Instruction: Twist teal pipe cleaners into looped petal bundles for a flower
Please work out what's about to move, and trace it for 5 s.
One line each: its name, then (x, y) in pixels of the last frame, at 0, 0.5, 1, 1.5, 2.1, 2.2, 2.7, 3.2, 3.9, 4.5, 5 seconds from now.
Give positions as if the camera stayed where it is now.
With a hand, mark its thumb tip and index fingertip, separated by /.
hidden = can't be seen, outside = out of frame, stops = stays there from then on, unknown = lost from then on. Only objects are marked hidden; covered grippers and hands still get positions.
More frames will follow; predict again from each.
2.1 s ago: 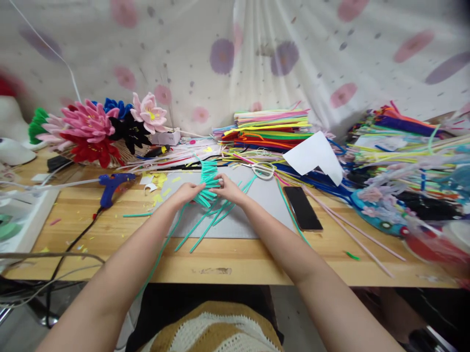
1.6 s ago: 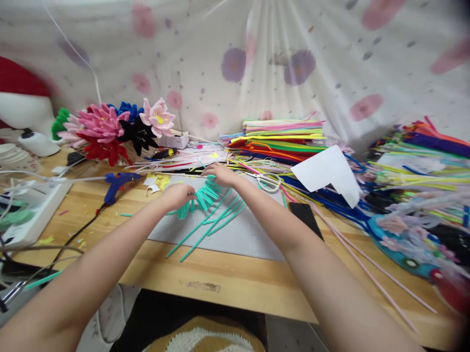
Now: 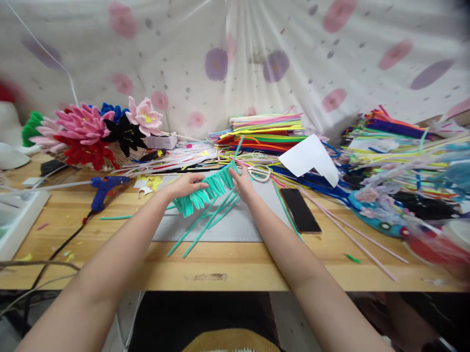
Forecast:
teal looped pipe cleaner bundle: (208, 190) (206, 193) (205, 189) (204, 186) (216, 180) (220, 183) (224, 180) (222, 178) (219, 184) (221, 182) (205, 177)
single teal pipe cleaner: (128, 217) (128, 217) (128, 217) (128, 217) (128, 217) (128, 217) (133, 209) (141, 210) hidden hidden (244, 230)
left hand: (209, 186)/(203, 189) (192, 179)/(191, 179) (193, 193)/(185, 187) (183, 184)/(185, 184) (198, 190)/(197, 186) (201, 196)/(201, 191) (170, 187)/(173, 185) (156, 186)/(156, 184) (182, 193)/(183, 191) (204, 195)/(200, 198) (200, 195)/(200, 193)
right hand: (227, 171)/(232, 162) (219, 185)/(219, 183) (219, 182)/(220, 180) (227, 174)/(225, 178) (247, 163)/(243, 163) (245, 165)/(244, 160) (201, 195)/(200, 196) (202, 201)/(201, 201) (215, 210)/(215, 209) (217, 197)/(215, 197) (209, 193)/(211, 195)

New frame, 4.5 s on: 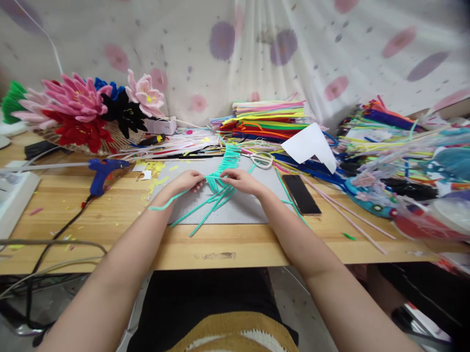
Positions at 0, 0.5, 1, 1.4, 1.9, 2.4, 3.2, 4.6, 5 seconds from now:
teal looped pipe cleaner bundle: (226, 166) (210, 161) (211, 163) (212, 163) stops
right hand: (222, 180)/(220, 181) (214, 177)/(215, 179) (219, 185)/(217, 187) (217, 185)/(217, 188) (214, 183)/(213, 185) (212, 185)/(212, 186) (214, 184)/(212, 186) stops

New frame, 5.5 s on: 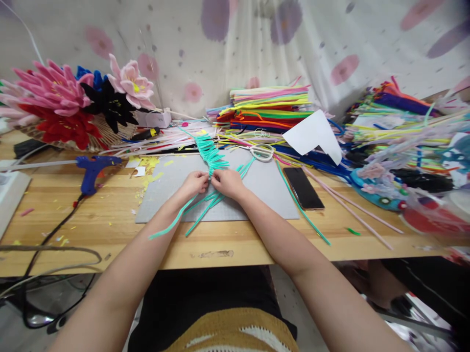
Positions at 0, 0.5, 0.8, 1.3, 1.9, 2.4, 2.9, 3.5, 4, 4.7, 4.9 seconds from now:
teal looped pipe cleaner bundle: (210, 154) (210, 154) (211, 154) (210, 155) (212, 154) (210, 154) (212, 154) (211, 153) (210, 150) (209, 156) (204, 164)
left hand: (211, 176)/(210, 178) (212, 175)/(210, 179) (211, 175)/(210, 178) (209, 177)/(210, 180) (210, 179)/(211, 181) (213, 175)/(210, 180) (208, 178)/(210, 180) (210, 177)/(209, 177) (210, 175)/(209, 174) (205, 166)/(208, 166) (203, 159)/(211, 163)
right hand: (213, 177)/(214, 180) (213, 177)/(214, 181) (213, 177)/(213, 181) (213, 178)/(212, 180) (214, 177)/(214, 182) (213, 177)/(213, 181) (214, 178)/(214, 182) (213, 178)/(213, 183) (212, 176)/(209, 167) (215, 172)/(206, 171) (212, 175)/(203, 175)

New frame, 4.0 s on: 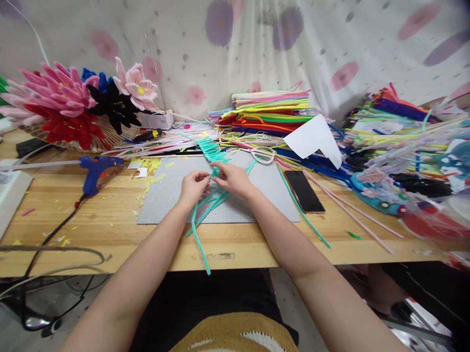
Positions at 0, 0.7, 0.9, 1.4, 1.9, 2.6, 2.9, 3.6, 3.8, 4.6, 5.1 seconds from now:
teal looped pipe cleaner bundle: (212, 153) (212, 158) (207, 166) (214, 167) (217, 178) (203, 165) (186, 178) (168, 180) (168, 180) (165, 182) (165, 183)
white-handled scissors: (259, 154) (259, 154) (259, 154) (259, 154) (258, 155) (257, 155) (256, 153) (244, 177) (241, 178) stops
left hand: (212, 177)/(211, 176) (208, 168)/(211, 168) (206, 161)/(213, 165) (213, 169)/(210, 159) (215, 174)/(220, 164) (203, 153)/(204, 149) (199, 163)/(199, 159) (207, 173)/(205, 174) (207, 174)/(206, 175) (206, 174)/(204, 177) (204, 173)/(202, 177)
right hand: (214, 178)/(211, 169) (217, 175)/(208, 173) (215, 177)/(206, 177) (226, 169)/(218, 165) unknown

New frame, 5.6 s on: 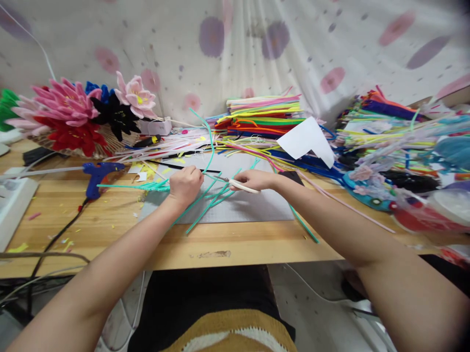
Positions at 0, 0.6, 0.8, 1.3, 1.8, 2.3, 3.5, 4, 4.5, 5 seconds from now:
teal looped pipe cleaner bundle: (162, 186) (162, 186) (162, 187) (159, 188) (151, 191) (149, 192) (187, 194) (185, 198) stops
white-handled scissors: (231, 182) (229, 182) (230, 181) (230, 180) (251, 162) hidden (253, 161) stops
left hand: (201, 174)/(199, 179) (200, 174)/(200, 179) (199, 174)/(200, 180) (202, 173)/(199, 177) (193, 168)/(192, 169) (195, 170)/(193, 169) (215, 193)/(213, 187) (214, 184)/(213, 184) (213, 183)/(208, 184) (211, 182)/(206, 184)
right hand: (230, 190)/(237, 191) (227, 189)/(239, 191) (227, 189)/(239, 190) (228, 188)/(238, 188) (257, 164)/(255, 158) (227, 170)/(223, 164) (223, 179)/(220, 180) (214, 175)/(215, 176) (210, 177)/(212, 177) (209, 178)/(210, 178)

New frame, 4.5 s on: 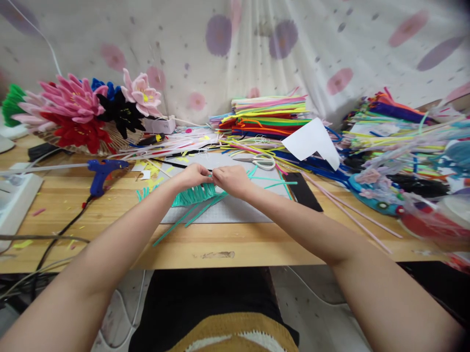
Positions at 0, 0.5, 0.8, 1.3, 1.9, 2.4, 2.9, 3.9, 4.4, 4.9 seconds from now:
teal looped pipe cleaner bundle: (189, 197) (189, 197) (188, 196) (186, 192) (186, 193) (180, 198) (175, 200) (173, 201) (177, 208) (180, 212)
left hand: (217, 182)/(212, 184) (215, 182)/(210, 184) (213, 180)/(207, 182) (208, 166)/(208, 169) (202, 163)/(201, 164) (200, 167)/(205, 163) (205, 175)/(207, 174) (203, 168)/(193, 160) (205, 172)/(195, 161) (212, 184)/(211, 181)
right hand: (214, 176)/(216, 176) (213, 177)/(214, 177) (211, 175)/(212, 174) (211, 173)/(213, 170) (212, 179)/(212, 179) (211, 177)/(206, 180) (212, 179)/(209, 180) (220, 174)/(219, 175) (210, 174)/(210, 177) (210, 168)/(208, 169)

